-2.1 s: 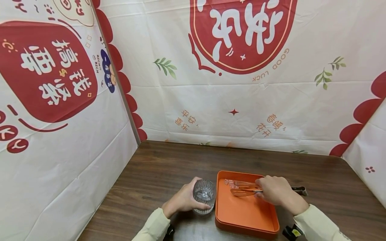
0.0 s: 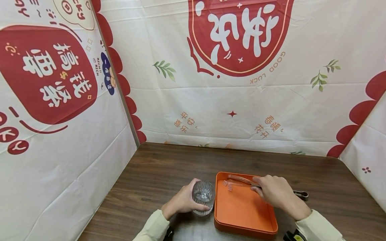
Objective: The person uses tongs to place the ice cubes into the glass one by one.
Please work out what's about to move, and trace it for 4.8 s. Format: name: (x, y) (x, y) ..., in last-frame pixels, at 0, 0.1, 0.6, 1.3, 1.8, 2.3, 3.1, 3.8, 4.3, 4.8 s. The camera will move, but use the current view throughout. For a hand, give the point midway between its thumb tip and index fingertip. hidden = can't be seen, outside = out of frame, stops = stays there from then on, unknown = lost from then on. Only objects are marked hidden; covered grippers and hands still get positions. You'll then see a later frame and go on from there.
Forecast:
metal tongs: (264, 186) (264, 185) (262, 183) (252, 183) (246, 185) (243, 186) (242, 187) (241, 188) (244, 188) (248, 186)
clear ice cube: (232, 178) (231, 177) (227, 174) (216, 176) (211, 178) (208, 180) (207, 181) (206, 183) hidden hidden
right hand: (260, 190) (259, 189) (258, 186) (249, 187) (243, 189) (240, 190) (239, 191) (238, 192) (238, 191) (241, 186)

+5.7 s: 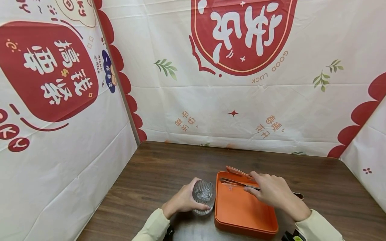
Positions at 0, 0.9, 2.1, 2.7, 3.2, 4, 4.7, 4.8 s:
metal tongs: (259, 185) (259, 191) (263, 192) (263, 192) (264, 191) (267, 185) (265, 180) (264, 179)
clear ice cube: (231, 188) (231, 188) (234, 183) (235, 182) (235, 182) (235, 174) (228, 167) (226, 166)
right hand: (253, 185) (254, 192) (259, 193) (258, 195) (260, 193) (262, 186) (259, 181) (258, 181)

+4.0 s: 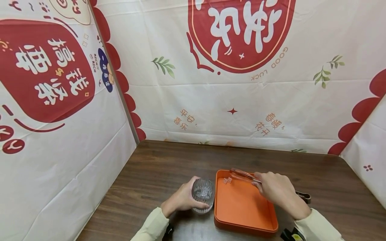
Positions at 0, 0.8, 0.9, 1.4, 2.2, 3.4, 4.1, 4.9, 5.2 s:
metal tongs: (267, 183) (264, 179) (263, 178) (257, 178) (247, 181) (251, 184) (259, 184) (257, 185) (256, 186)
clear ice cube: (234, 173) (227, 166) (225, 165) (218, 164) (210, 170) hidden hidden hidden hidden
right hand: (261, 185) (259, 180) (258, 180) (251, 180) (241, 184) (242, 184) (250, 184) (248, 186) (248, 187)

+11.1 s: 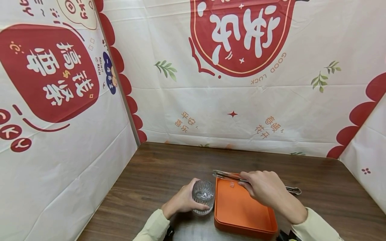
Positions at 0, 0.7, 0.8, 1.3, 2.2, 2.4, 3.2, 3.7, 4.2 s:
metal tongs: (254, 182) (247, 184) (247, 184) (244, 184) (247, 185) (249, 185) (260, 187) stops
clear ice cube: (217, 174) (211, 177) (209, 177) (207, 177) hidden hidden hidden hidden hidden
right hand: (248, 185) (241, 188) (240, 188) (239, 189) (239, 186) (241, 186) (253, 188) stops

